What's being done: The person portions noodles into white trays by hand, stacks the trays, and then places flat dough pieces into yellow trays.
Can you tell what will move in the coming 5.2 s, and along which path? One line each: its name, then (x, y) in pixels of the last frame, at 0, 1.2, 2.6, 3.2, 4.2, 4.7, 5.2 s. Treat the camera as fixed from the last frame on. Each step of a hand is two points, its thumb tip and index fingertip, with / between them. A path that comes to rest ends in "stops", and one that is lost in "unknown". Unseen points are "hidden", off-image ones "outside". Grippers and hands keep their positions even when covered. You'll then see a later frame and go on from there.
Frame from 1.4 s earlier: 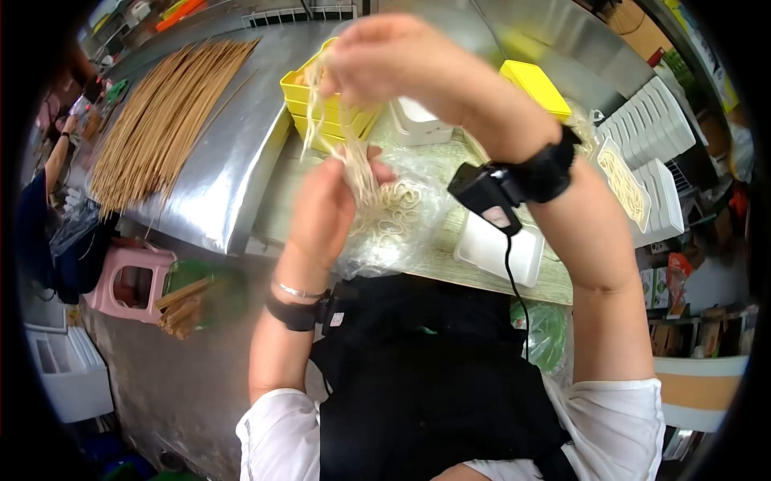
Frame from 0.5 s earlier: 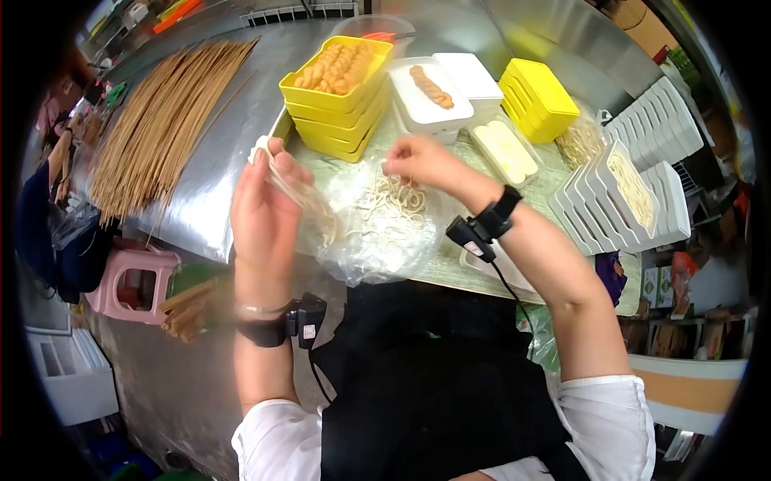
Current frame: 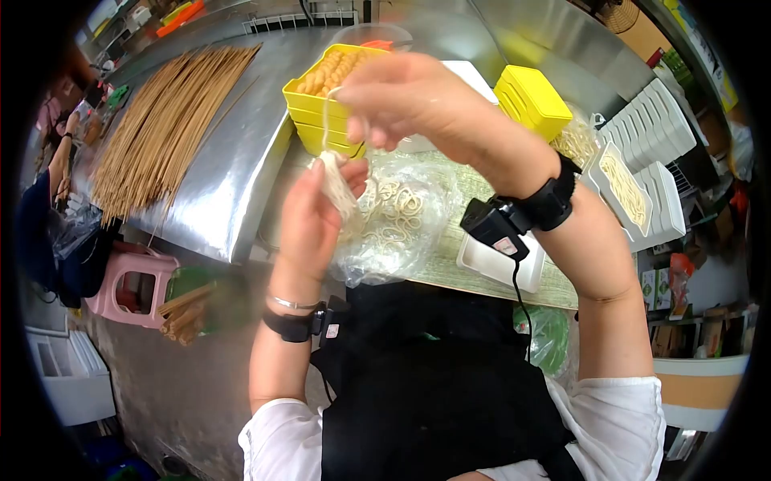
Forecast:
bundle of noodles: (341, 190) (328, 200) (326, 139) (323, 199) (340, 208) (336, 206) (346, 213)
left hand: (309, 162)/(343, 152) (314, 169)/(324, 154) (289, 77)/(309, 54) (306, 161)/(315, 142) (341, 189)/(357, 184) (319, 172)/(336, 161) (325, 180)/(346, 171)
right hand: (343, 95)/(346, 109) (373, 136)/(378, 139) (442, 213)/(440, 211) (395, 238)/(397, 236) (349, 151)/(351, 153) (417, 192)/(417, 191) (383, 107)/(387, 121)

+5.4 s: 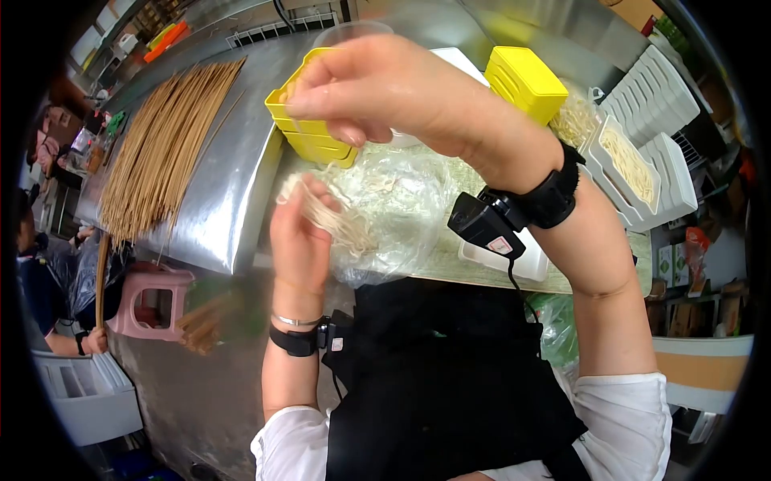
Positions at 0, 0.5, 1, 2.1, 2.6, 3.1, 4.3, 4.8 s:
bundle of noodles: (328, 215) (335, 222) (335, 227) hidden (323, 218) (338, 214) (364, 69) (402, 197)
empty white tray: (504, 255) (504, 255) (504, 255) (504, 255) (504, 255) (504, 255) (504, 255) (537, 226)
left hand: (293, 189)/(311, 174) (325, 207)/(329, 190) (325, 204)/(333, 192) unknown
right hand: (297, 115)/(309, 125) (323, 77)/(333, 90) (391, 64)/(389, 76) (396, 173)/(394, 173) (365, 97)/(358, 97) (334, 184)/(327, 180) (493, 246)/(489, 238) (548, 253)/(547, 250)

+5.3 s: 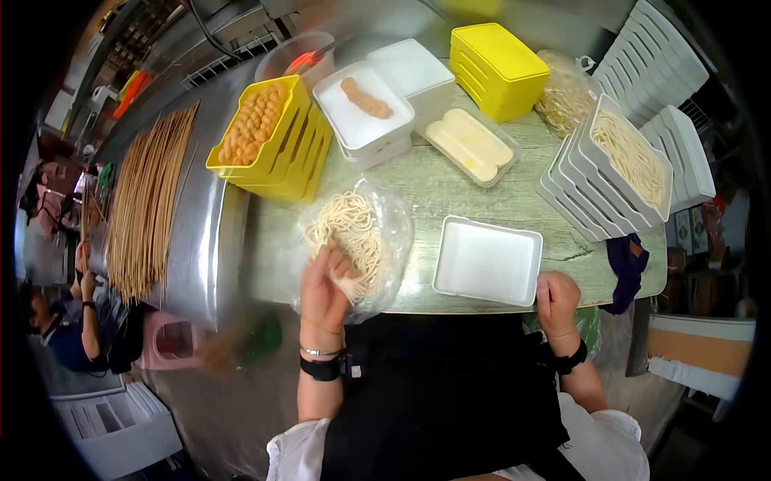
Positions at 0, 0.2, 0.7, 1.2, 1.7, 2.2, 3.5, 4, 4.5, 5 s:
bundle of noodles: (348, 238) (332, 242) (346, 265) (348, 265) (346, 271) (317, 254) (334, 255) (326, 252) (343, 265) (350, 270)
empty white tray: (488, 261) (488, 261) (490, 262) (462, 251) (447, 255) stops
white tray of noodles: (631, 156) (631, 156) (631, 156) (631, 156) (631, 156) (630, 153) (604, 65) (504, 45) (495, 50) (495, 50)
white tray of noodles: (633, 185) (633, 185) (633, 185) (633, 185) (633, 185) (633, 185) (633, 185) (633, 185) (633, 185) (632, 165)
left hand: (316, 246)/(332, 239) (279, 226)/(295, 222) (304, 235)/(316, 228) (305, 259)/(317, 246) (304, 256)/(313, 245) (305, 259)/(314, 250) (309, 255)/(317, 245) (302, 264)/(321, 248) (301, 259)/(321, 251) (313, 264)/(328, 257)
right hand: (544, 278)/(543, 282) (541, 277)/(540, 283) (545, 259)/(552, 247) (501, 276)/(507, 263) (625, 257)/(625, 241) (666, 190)/(663, 179) (652, 102)/(645, 108) (549, 56)/(540, 65) (661, 129)/(657, 125) (662, 176)/(650, 164)

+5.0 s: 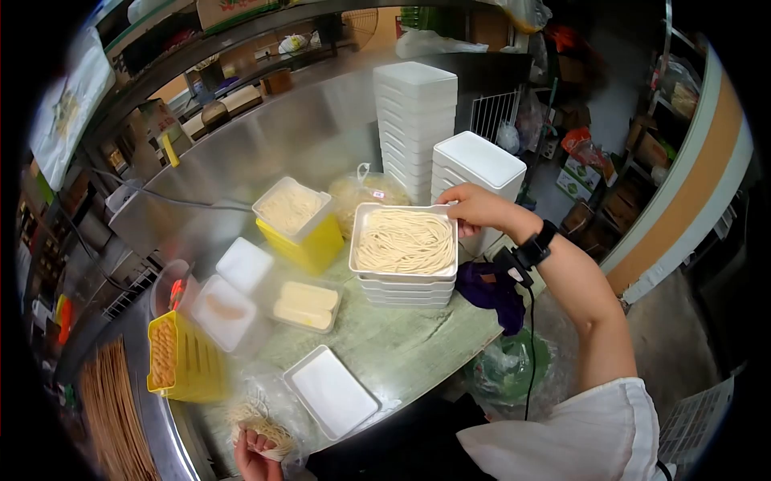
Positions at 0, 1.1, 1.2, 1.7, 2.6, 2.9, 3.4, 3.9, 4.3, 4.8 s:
white tray of noodles: (405, 242) (299, 188) (292, 193) (286, 198) stops
white tray of noodles: (406, 283) (406, 283) (406, 283) (406, 283) (408, 249) (412, 348) (391, 359) stops
left hand: (239, 435)/(247, 427) (239, 433)/(240, 423) (237, 434)/(238, 423) (236, 435)/(237, 423) (246, 429)/(246, 420) (241, 427)/(242, 415) (242, 431)/(242, 417) (244, 431)/(245, 418) (244, 423)/(245, 410) (241, 431)/(241, 417)
right hand: (448, 216)/(435, 215) (342, 177)/(338, 183) (332, 180)/(329, 185) (331, 174)/(335, 184) (464, 240)/(451, 235) (468, 345)/(456, 340) (443, 373)/(441, 365) (410, 393)/(406, 385) (402, 387)/(406, 381) (381, 341)/(383, 334)

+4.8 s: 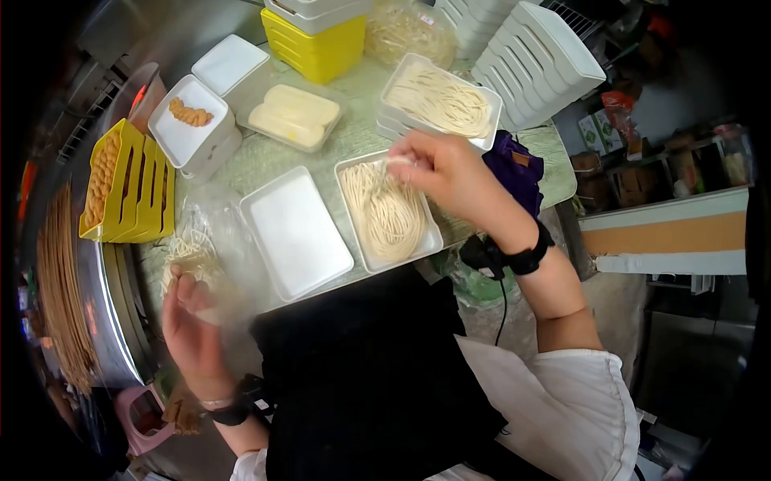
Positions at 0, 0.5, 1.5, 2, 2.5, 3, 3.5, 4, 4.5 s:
bundle of noodles: (193, 267) (190, 272) (180, 284) (168, 302) (114, 302) (146, 313) (157, 303) (172, 292) (166, 282)
few noodle strands: (392, 178) (393, 231) (384, 15) hidden hidden (87, 247) (98, 251) (126, 230) (167, 242)
left hand: (172, 286)/(174, 264) (173, 294)/(175, 272) (160, 298)/(162, 278) (142, 296)/(147, 275) (85, 288)/(95, 259) (133, 299)/(136, 274) (144, 285)/(153, 264) (158, 271)/(159, 256) (139, 264)/(142, 246)
right hand: (394, 176)/(398, 168) (402, 243)/(404, 226) outside unknown

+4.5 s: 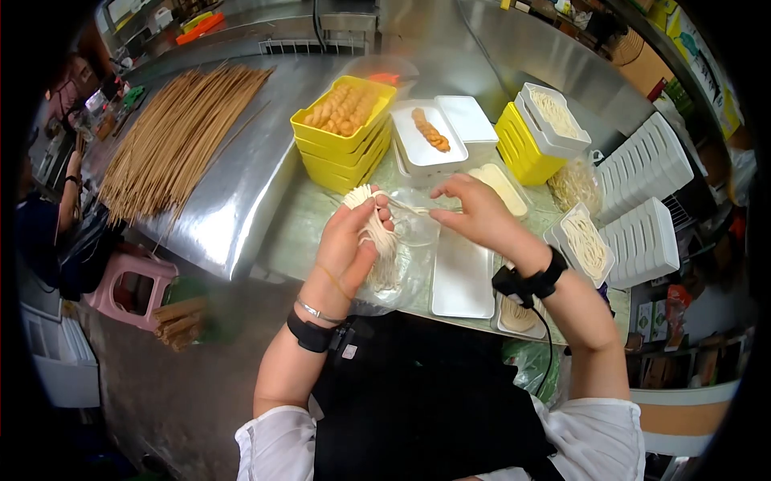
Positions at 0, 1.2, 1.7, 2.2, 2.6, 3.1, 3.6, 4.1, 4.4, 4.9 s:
bundle of noodles: (377, 231) (387, 245) (393, 199) (375, 243) (391, 245) (397, 249) (386, 250) (383, 250) (387, 253) (399, 252)
white tray of noodles: (585, 244) (585, 244) (585, 244) (585, 244) (571, 244) (633, 238) (549, 288) (530, 291) stops
few noodle strands: (407, 207) (402, 192) hidden hidden hidden hidden hidden hidden hidden hidden
left hand: (368, 199)/(376, 189) (397, 232)/(398, 219) (353, 138)/(367, 119) (341, 226)/(349, 212) (363, 227)/(374, 214) (364, 229)/(379, 217) (363, 237)/(369, 220) (353, 239)/(365, 223) (354, 238)/(367, 223) (372, 233)/(385, 221)
right hand: (434, 213)/(437, 205) (408, 168)/(410, 169) (526, 266)/(523, 264) (620, 262)/(620, 258) (606, 257)/(605, 253) (660, 275)/(654, 269) (575, 323)/(578, 317) (550, 328)/(558, 317) (601, 299)/(604, 294) (597, 287)/(598, 285)

